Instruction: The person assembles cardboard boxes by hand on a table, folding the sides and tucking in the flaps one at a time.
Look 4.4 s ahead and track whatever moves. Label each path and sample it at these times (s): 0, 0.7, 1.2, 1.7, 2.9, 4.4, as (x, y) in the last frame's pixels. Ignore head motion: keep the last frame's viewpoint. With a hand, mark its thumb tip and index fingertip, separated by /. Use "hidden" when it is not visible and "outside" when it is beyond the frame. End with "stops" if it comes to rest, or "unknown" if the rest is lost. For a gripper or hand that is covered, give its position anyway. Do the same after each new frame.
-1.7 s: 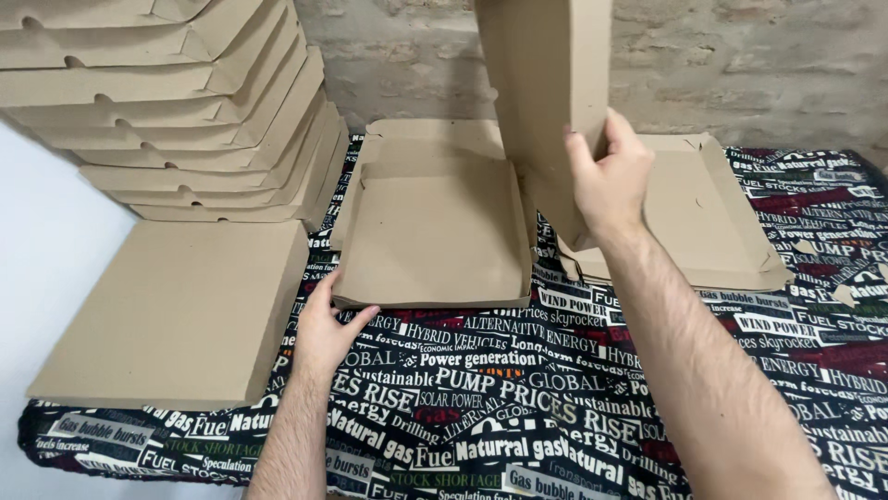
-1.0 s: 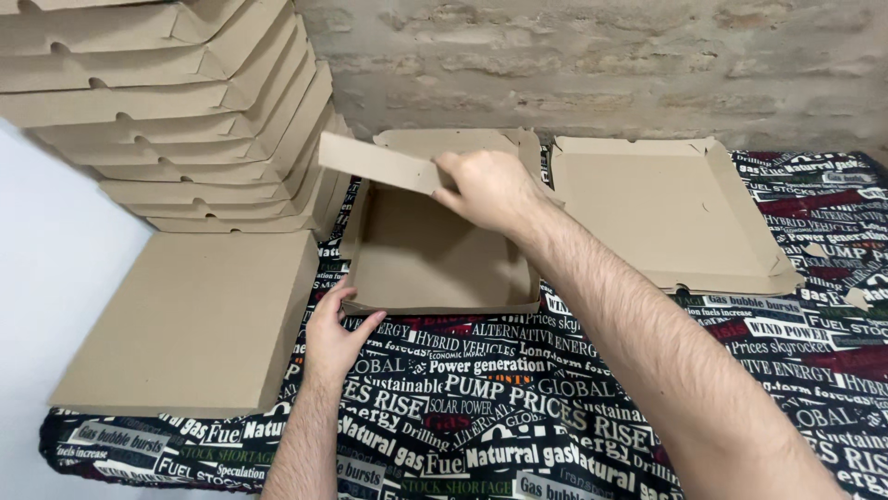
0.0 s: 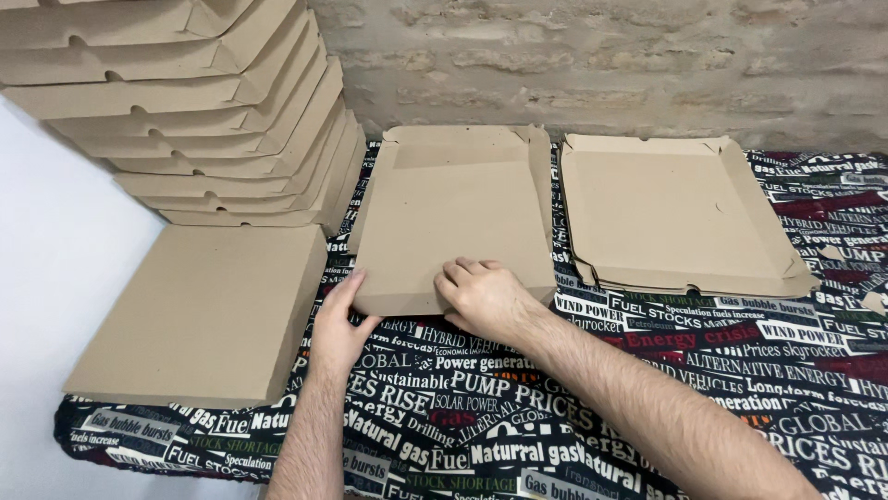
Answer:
brown cardboard pizza box lid: (452, 233) (454, 234) (456, 234) (452, 236) (362, 323) (192, 306)
left hand: (381, 315)/(362, 268) (382, 317)/(361, 267) (392, 321)/(367, 270) (371, 298)/(351, 278) (261, 396)/(236, 411) (317, 336)/(292, 317)
right hand: (451, 316)/(439, 277) (549, 311)/(555, 274) (554, 301)/(549, 291) (542, 290)/(547, 290) (513, 331)/(503, 348) (503, 347)/(497, 349)

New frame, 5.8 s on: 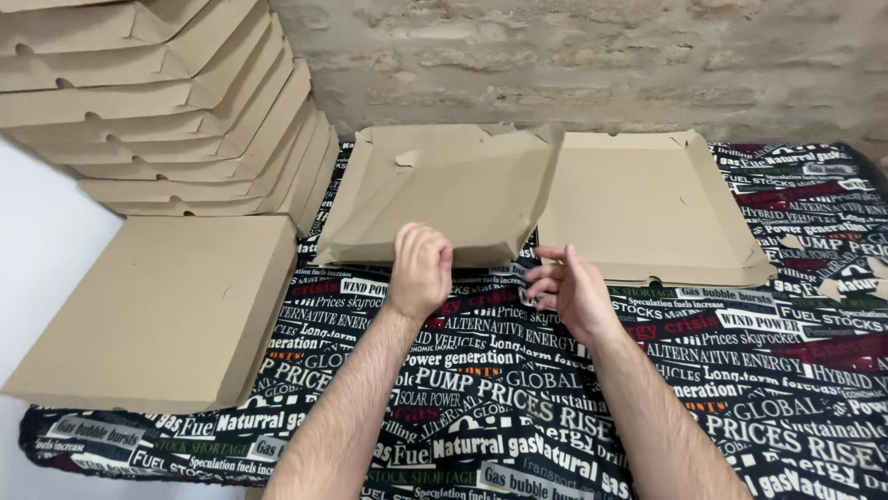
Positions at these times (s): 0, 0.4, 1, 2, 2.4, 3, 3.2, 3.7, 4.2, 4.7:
brown cardboard pizza box base: (444, 201) (517, 247) (565, 231) (570, 221) (556, 213) (543, 251) (538, 255) (581, 204) (578, 208) (569, 198)
left hand: (451, 250)/(448, 252) (496, 341)/(472, 314) (515, 320)/(507, 314) (513, 309)/(513, 305) (451, 273)/(447, 258) (417, 260)/(411, 253) (409, 256)/(411, 255) (507, 319)/(488, 278) (525, 320)/(520, 319) (472, 279)/(451, 259)
right hand: (569, 244)/(536, 252) (591, 258)/(580, 265) (612, 256)/(606, 258) (601, 262)/(599, 260) (592, 276)/(591, 270) (717, 242)/(650, 225) (697, 249)/(652, 247) (642, 257)/(642, 256) (621, 257)/(622, 258) (625, 264)/(624, 259)

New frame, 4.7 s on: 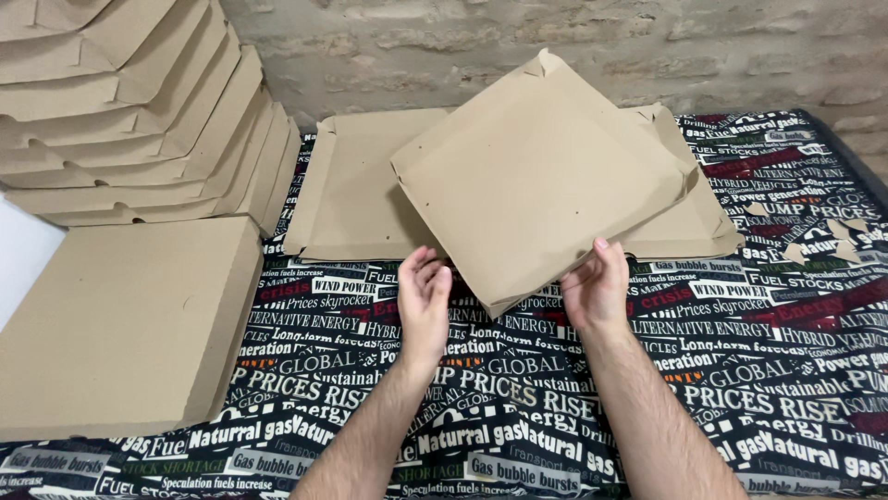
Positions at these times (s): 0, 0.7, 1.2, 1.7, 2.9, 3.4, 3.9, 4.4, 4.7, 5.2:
brown cardboard pizza box base: (538, 181) (500, 224) (499, 254) (554, 190) (549, 198) (550, 194) (511, 191) (519, 241) (513, 218) (531, 190)
left hand: (445, 271)/(423, 251) (385, 245)/(401, 238) (359, 239)/(400, 241) (470, 302)/(456, 279) (491, 301)/(487, 299) (481, 292)/(466, 277) (398, 253)/(397, 248) (394, 255)/(394, 248) (340, 249)/(366, 244) (513, 330)/(487, 300)
right hand: (598, 244)/(597, 239) (669, 236)/(610, 208) (607, 235)/(595, 237) (621, 235)/(611, 230) (598, 238)/(591, 235) (598, 242)/(593, 239) (647, 257)/(580, 209) (633, 233)/(619, 230) (623, 225)/(611, 226) (579, 243)/(584, 242)

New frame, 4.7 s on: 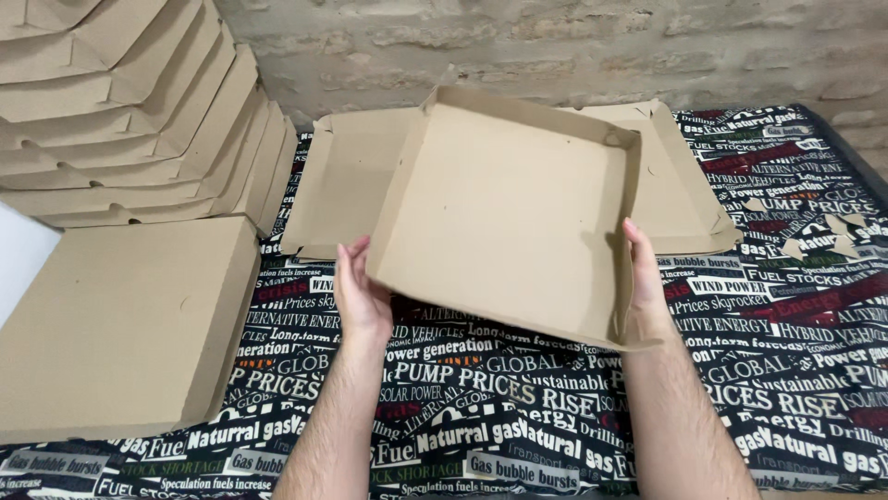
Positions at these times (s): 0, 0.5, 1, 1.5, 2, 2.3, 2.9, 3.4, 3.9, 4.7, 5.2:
brown cardboard pizza box base: (509, 215) (526, 186) (527, 184) (525, 180) (485, 202) (434, 200) (412, 222) stops
brown cardboard pizza box lid: (674, 178) (674, 178) (674, 178) (674, 178) (674, 178) (674, 178) (674, 178) (607, 182) (635, 160) hidden (730, 288)
left hand: (336, 248)/(362, 242) (510, 327)/(484, 298) (489, 306)/(481, 307) (490, 303)/(483, 305) (440, 291)/(438, 283) (345, 268)/(352, 266) (424, 284)/(412, 273) (435, 295)/(428, 282) (439, 293)/(429, 271) (543, 299)/(553, 289) (493, 305)/(508, 299)
right hand: (620, 221)/(608, 223) (576, 239)/(581, 239) (572, 246)/(574, 240) (566, 242)/(570, 235) (570, 232)/(593, 214) (552, 242)/(558, 221) (554, 261)/(557, 248) (576, 246)/(575, 234) (624, 193)/(625, 188) (563, 311)/(561, 299) (817, 259)/(806, 257)

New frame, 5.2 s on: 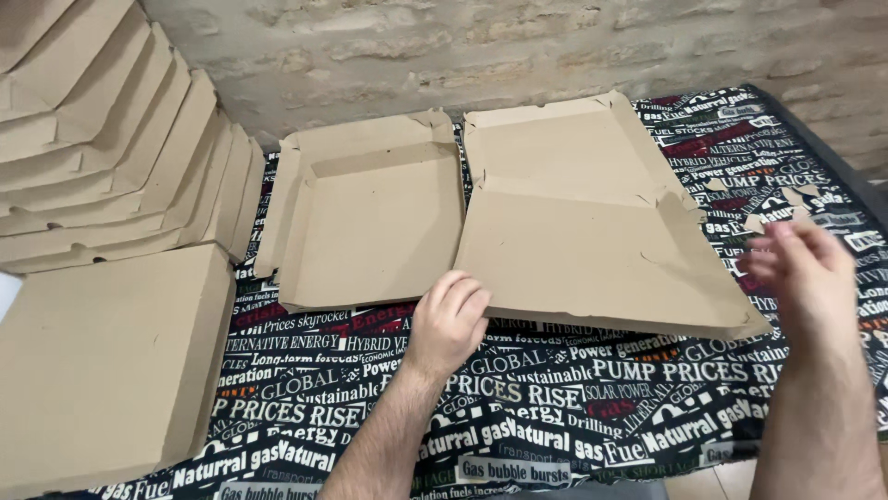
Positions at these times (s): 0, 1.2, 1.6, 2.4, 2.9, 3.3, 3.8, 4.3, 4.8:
brown cardboard pizza box lid: (594, 257) (499, 193) (487, 194) (560, 178) (562, 163) (548, 171) (520, 181) (547, 228) (556, 179)
left hand: (472, 303)/(485, 296) (397, 259)/(405, 244) (396, 245)/(395, 241) (488, 291)/(491, 285) (487, 289)/(486, 291) (441, 268)/(421, 254) (407, 257)/(407, 247) (403, 260)/(409, 246) (402, 255)/(409, 260)
right hand: (774, 228)/(765, 227) (600, 232)/(598, 206) (578, 247)/(571, 223) (615, 232)/(612, 229) (601, 238)/(605, 228) (598, 240)/(603, 224) (669, 249)/(599, 199) (645, 224)/(618, 224) (640, 218)/(621, 211)

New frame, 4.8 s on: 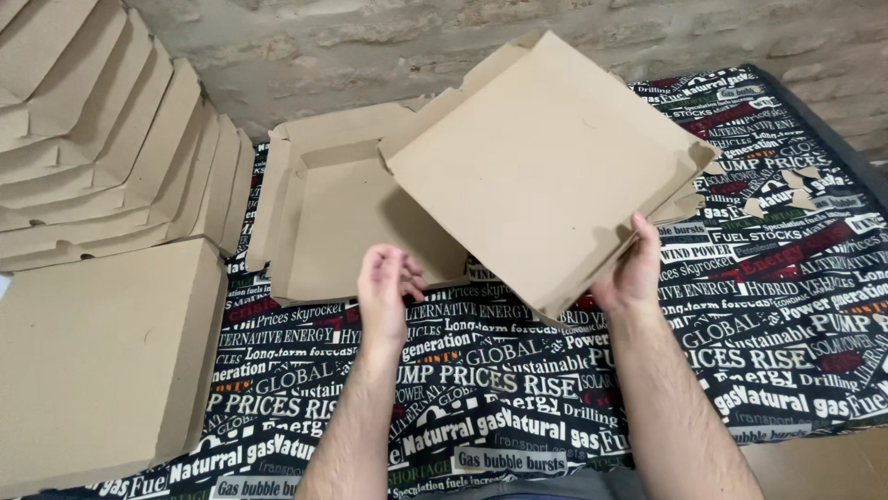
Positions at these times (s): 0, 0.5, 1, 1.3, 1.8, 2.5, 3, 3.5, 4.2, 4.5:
brown cardboard pizza box lid: (545, 174) (560, 172) (569, 161) (556, 161) (523, 185) (545, 161) (550, 186) (544, 183) (535, 170) (509, 179)
left hand: (393, 251)/(401, 255) (493, 297)/(483, 293) (496, 294)/(483, 290) (446, 269)/(426, 251) (388, 262)/(391, 249) (376, 251)/(388, 258) (488, 296)/(488, 295) (486, 293)/(486, 293) (440, 265)/(423, 253) (410, 256)/(404, 242)
right hand: (635, 208)/(617, 201) (606, 230)/(603, 222) (599, 236)/(599, 224) (598, 240)/(597, 223) (613, 236)/(606, 220) (644, 204)/(618, 185) (594, 226)/(596, 219) (590, 229)/(593, 224) (581, 247)/(585, 231) (564, 251)/(569, 214)

